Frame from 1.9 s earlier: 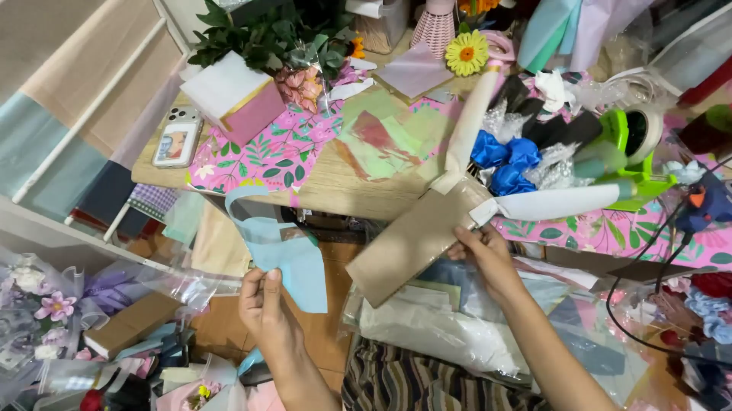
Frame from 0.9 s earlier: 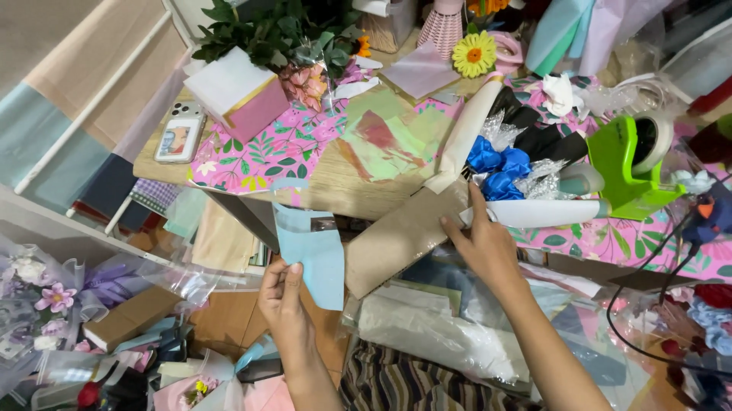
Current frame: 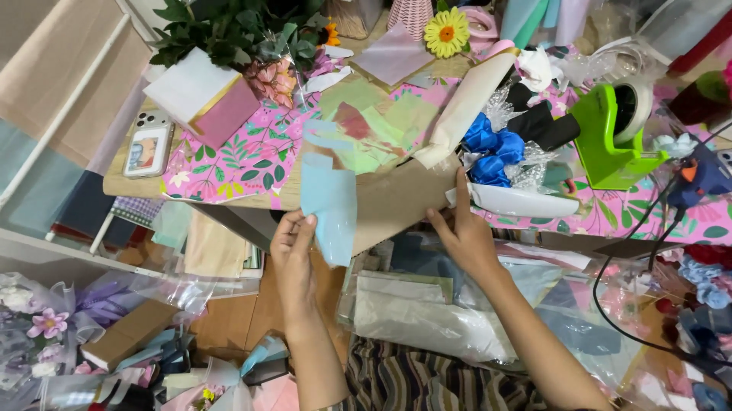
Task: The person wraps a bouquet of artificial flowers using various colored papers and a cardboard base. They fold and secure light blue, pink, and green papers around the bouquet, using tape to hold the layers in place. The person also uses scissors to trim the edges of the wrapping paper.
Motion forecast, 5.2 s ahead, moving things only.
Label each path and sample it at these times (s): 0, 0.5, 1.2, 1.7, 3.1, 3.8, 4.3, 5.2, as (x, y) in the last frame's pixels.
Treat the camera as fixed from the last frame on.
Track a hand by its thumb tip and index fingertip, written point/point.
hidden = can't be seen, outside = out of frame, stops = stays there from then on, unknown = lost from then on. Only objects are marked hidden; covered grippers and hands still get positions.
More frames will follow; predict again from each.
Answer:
blue rose bouquet on cardboard base: (453, 175) (440, 151) stops
light blue wrapping paper: (328, 200) (485, 193) (492, 179) (490, 170) stops
left hand: (312, 217)/(314, 214) (441, 178)/(439, 175) (449, 163)/(450, 150) (455, 164)/(451, 159) (448, 161)/(452, 167) (453, 161)/(456, 161) (459, 163)/(458, 163) (459, 164)/(459, 170)
right hand: (428, 213)/(460, 170) (509, 217)/(503, 205) (531, 196)/(558, 179) (536, 183)/(556, 169) (534, 184)/(547, 176) (531, 186)/(539, 181) (530, 190)/(525, 187) (530, 174)/(526, 172)

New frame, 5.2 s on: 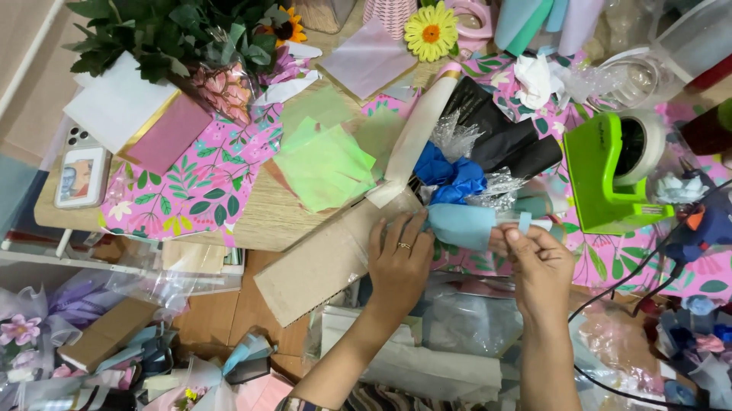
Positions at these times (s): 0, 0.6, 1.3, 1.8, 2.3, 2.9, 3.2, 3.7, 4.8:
light blue wrapping paper: (467, 226) (469, 227) (468, 229) (468, 228) (468, 227) (464, 227) (444, 222) (454, 232) hidden
piece of clear tape: hidden (664, 213) (670, 186) (674, 286) (628, 253) (491, 259) (451, 239) (435, 205) (416, 221)
left hand: (430, 229)/(429, 236) (431, 229)/(428, 243) (433, 235)/(430, 243) (433, 233)/(431, 242) (433, 232)/(431, 242) (430, 229)/(425, 239) (430, 231)/(424, 235) (421, 230)/(416, 236) (411, 253)/(415, 240)
right hand: (515, 232)/(510, 228) (709, 218)/(706, 210) (668, 193)/(700, 184) (687, 292)/(719, 283) (640, 253)/(645, 254) (500, 269)/(490, 249) (458, 243)/(459, 230) (441, 204)/(448, 211) (438, 231)/(443, 245)

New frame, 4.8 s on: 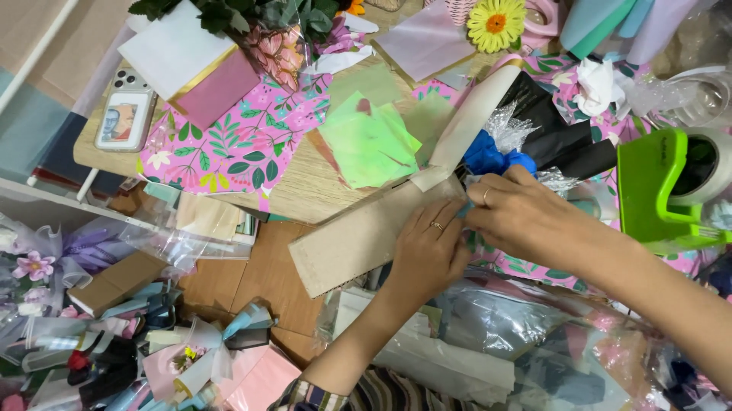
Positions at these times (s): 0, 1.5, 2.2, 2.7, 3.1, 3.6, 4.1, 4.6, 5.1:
light blue wrapping paper: hidden (499, 197) (500, 225) (500, 225) (499, 227) (496, 226) (498, 221) (496, 220) (503, 215)
left hand: (457, 237)/(463, 225) (467, 219)/(464, 216) (467, 217)/(462, 218) (468, 218)/(460, 219) (467, 217)/(460, 220) (468, 216)/(458, 204) (467, 215)/(462, 200) stops
right hand: (489, 220)/(494, 234) (478, 218)/(477, 225) (460, 179)/(458, 185) (458, 175)/(447, 176) (456, 178)/(444, 178) (452, 167)/(456, 173) (442, 159)/(443, 169) (438, 163)/(442, 163) (488, 211)/(473, 193)

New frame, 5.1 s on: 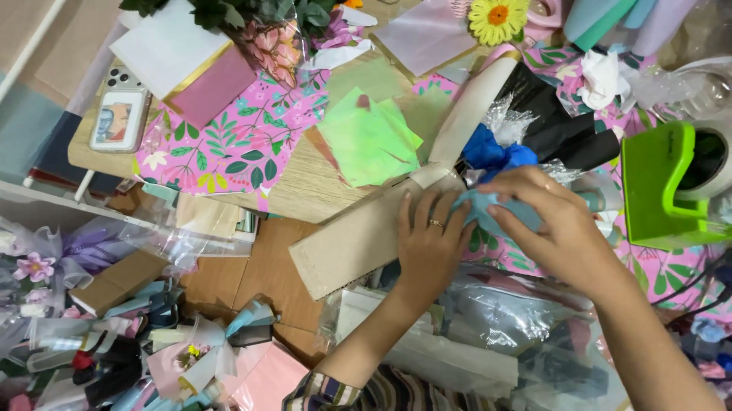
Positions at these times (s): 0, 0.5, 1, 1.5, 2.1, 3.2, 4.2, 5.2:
blue rose bouquet on cardboard base: (461, 175) (461, 175) (461, 175) (463, 188) (481, 194) (505, 214) stops
light blue wrapping paper: (509, 215) (509, 217) (510, 220) (512, 226) (558, 222) (574, 200) stops
pale pink gold-edged paper: (423, 35) (423, 35) (423, 35) (423, 35) (423, 35) (423, 35) (423, 35) (447, 25)
left hand: (475, 216)/(468, 203) (479, 219)/(469, 208) (469, 232)/(469, 203) (420, 211)/(400, 181) (436, 263)/(418, 236) (471, 328)/(456, 287) (396, 174)/(402, 157) outside
right hand: (493, 211)/(477, 192) (476, 271)/(475, 236) (475, 261)/(469, 231) (485, 279)/(479, 243) (509, 298)/(515, 242) (610, 363)/(621, 325) (577, 297)/(573, 277) (565, 269)/(560, 253)

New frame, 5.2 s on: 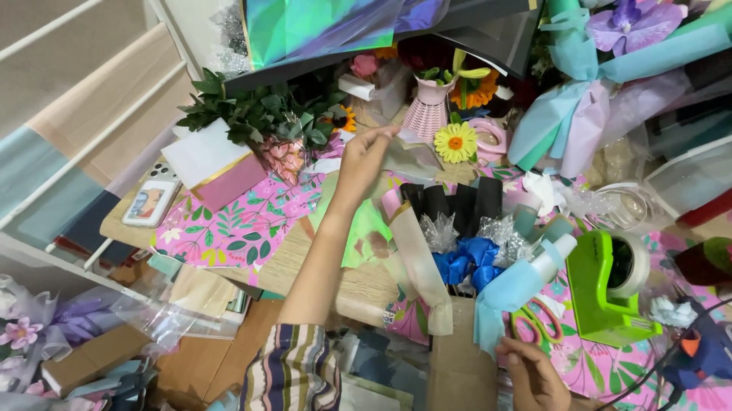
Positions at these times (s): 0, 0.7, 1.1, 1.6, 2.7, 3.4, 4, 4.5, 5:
pale pink gold-edged paper: (409, 154) outside outside outside outside (500, 409) outside outside outside
left hand: (386, 135)/(400, 127) (452, 409)/outside outside outside outside outside outside outside outside
right hand: (510, 355)/(506, 340) outside/(485, 384) outside/(504, 408) outside outside outside outside outside outside

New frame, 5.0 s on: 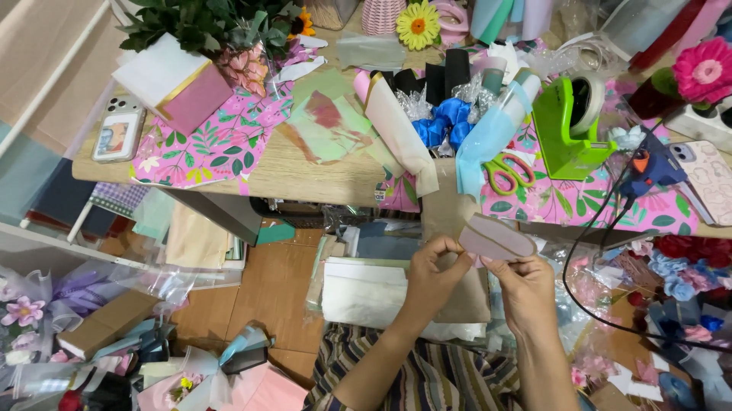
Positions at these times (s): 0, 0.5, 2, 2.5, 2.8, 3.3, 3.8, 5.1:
light blue wrapping paper: (489, 135) (489, 135) (489, 135) (489, 135) (489, 135) (489, 135) (489, 135) (504, 166)
pale pink gold-edged paper: (496, 239) (519, 225) (489, 256) (501, 274) (498, 276) (501, 295) (480, 280) (280, 195)
left hand: (472, 254)/(465, 261) (486, 257)/(476, 263) (442, 243)/(439, 249) (460, 261)/(453, 268) (460, 256)/(453, 266) (463, 284)/(456, 289) (431, 274)/(430, 273) (255, 231)/(261, 232)
right hand: (481, 252)/(487, 241) (477, 253)/(484, 240) (543, 262)/(552, 238) (503, 284)/(511, 231) (493, 291)/(487, 243) (513, 310)/(501, 268) (547, 268)/(542, 257) (421, 234)/(428, 218)

